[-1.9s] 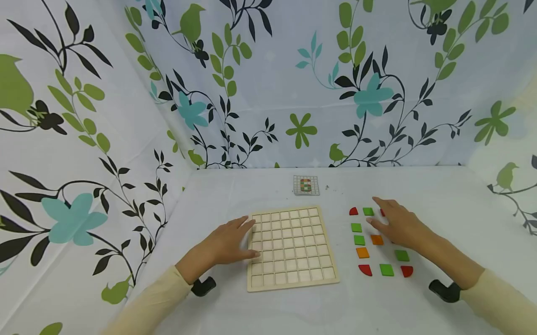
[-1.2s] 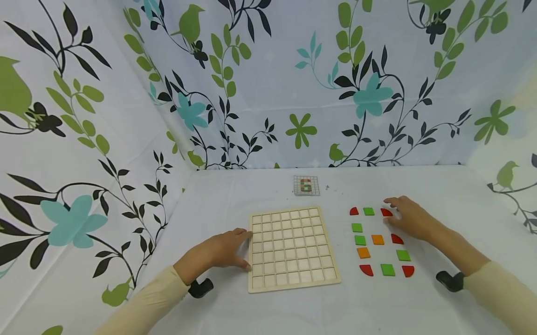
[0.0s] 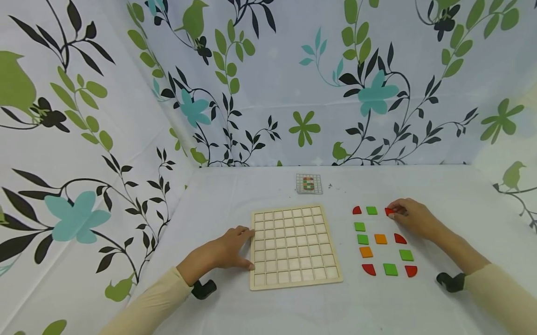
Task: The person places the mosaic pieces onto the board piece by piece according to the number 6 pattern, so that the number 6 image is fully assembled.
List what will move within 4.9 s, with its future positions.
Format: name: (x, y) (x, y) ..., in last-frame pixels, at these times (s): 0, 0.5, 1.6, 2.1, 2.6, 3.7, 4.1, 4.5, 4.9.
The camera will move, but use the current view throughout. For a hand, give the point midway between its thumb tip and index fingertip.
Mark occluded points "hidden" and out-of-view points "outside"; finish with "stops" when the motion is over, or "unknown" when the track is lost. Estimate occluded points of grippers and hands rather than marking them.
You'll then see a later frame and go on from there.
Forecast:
red quarter-circle tile: (389, 211) (373, 203) (307, 218) (299, 219) stops
right hand: (383, 212) (366, 206) (302, 219) (293, 221) (292, 223) (364, 198) (367, 210) stops

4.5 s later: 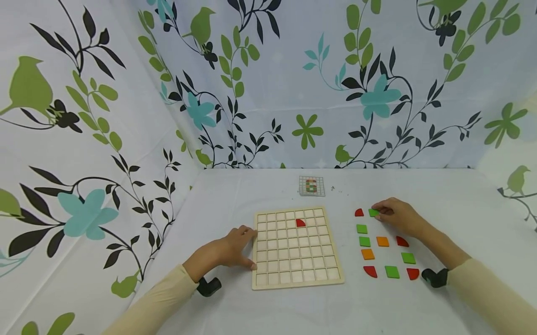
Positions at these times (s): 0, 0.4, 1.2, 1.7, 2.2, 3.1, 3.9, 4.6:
green square tile: (374, 212) (371, 213) (326, 214) (299, 220) (291, 224) stops
right hand: (369, 213) (365, 211) (322, 212) (295, 219) (286, 225) (311, 209) (354, 211) (354, 212)

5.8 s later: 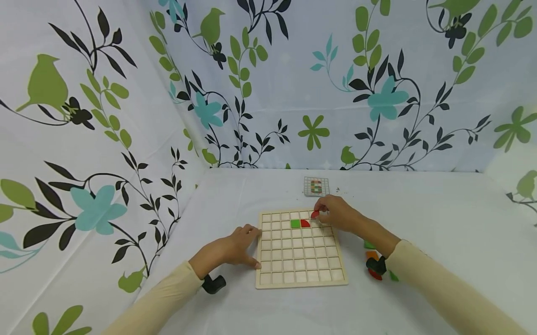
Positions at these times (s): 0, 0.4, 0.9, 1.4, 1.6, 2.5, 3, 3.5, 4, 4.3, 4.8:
red quarter-circle tile: (315, 215) (295, 219) (286, 223) stops
green square tile: (367, 231) (367, 231) (367, 231) (367, 231) (367, 231) (367, 231) (367, 231) (367, 230) (368, 230) (366, 229) (345, 219)
right hand: (310, 215) (292, 219) (283, 224) (281, 228) (281, 229) (319, 212) (356, 222) (359, 231) (360, 231) (359, 229) (340, 220)

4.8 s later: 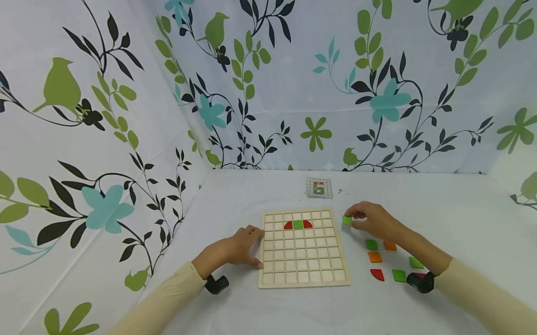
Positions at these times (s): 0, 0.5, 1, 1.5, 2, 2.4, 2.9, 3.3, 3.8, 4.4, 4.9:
green square tile: (347, 220) (321, 226) (299, 232) (293, 235) (288, 235) stops
right hand: (342, 221) (315, 226) (294, 231) (290, 235) (282, 235) (282, 238) (281, 235) (321, 227) (396, 232) (403, 245) (402, 246)

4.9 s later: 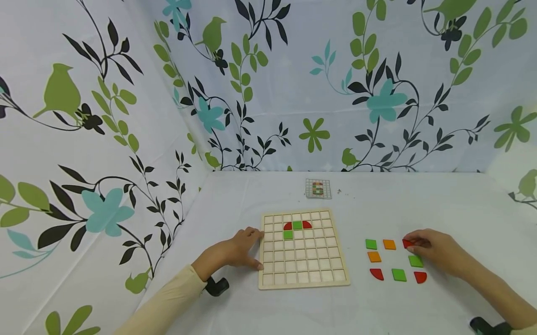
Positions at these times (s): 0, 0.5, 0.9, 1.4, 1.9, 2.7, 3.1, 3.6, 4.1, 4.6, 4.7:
red quarter-circle tile: (407, 243) (391, 232) (357, 227) (321, 238) (313, 241) stops
right hand: (401, 245) (383, 235) (350, 229) (314, 239) (306, 244) (301, 246) (313, 234) (362, 221) (380, 238) (383, 245) (382, 245)

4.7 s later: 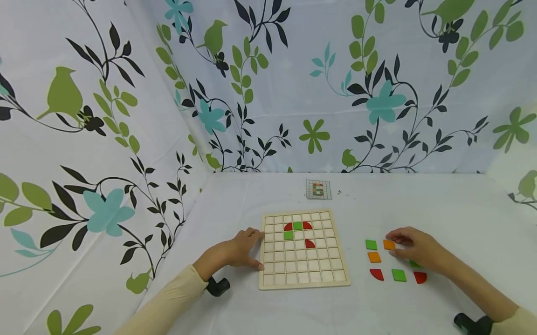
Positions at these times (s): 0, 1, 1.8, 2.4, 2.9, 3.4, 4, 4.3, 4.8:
orange square tile: (389, 245) (385, 241) (331, 231) (303, 243) stops
right hand: (383, 246) (378, 243) (326, 232) (298, 244) (295, 245) (293, 246) (300, 238) (330, 220) (363, 233)

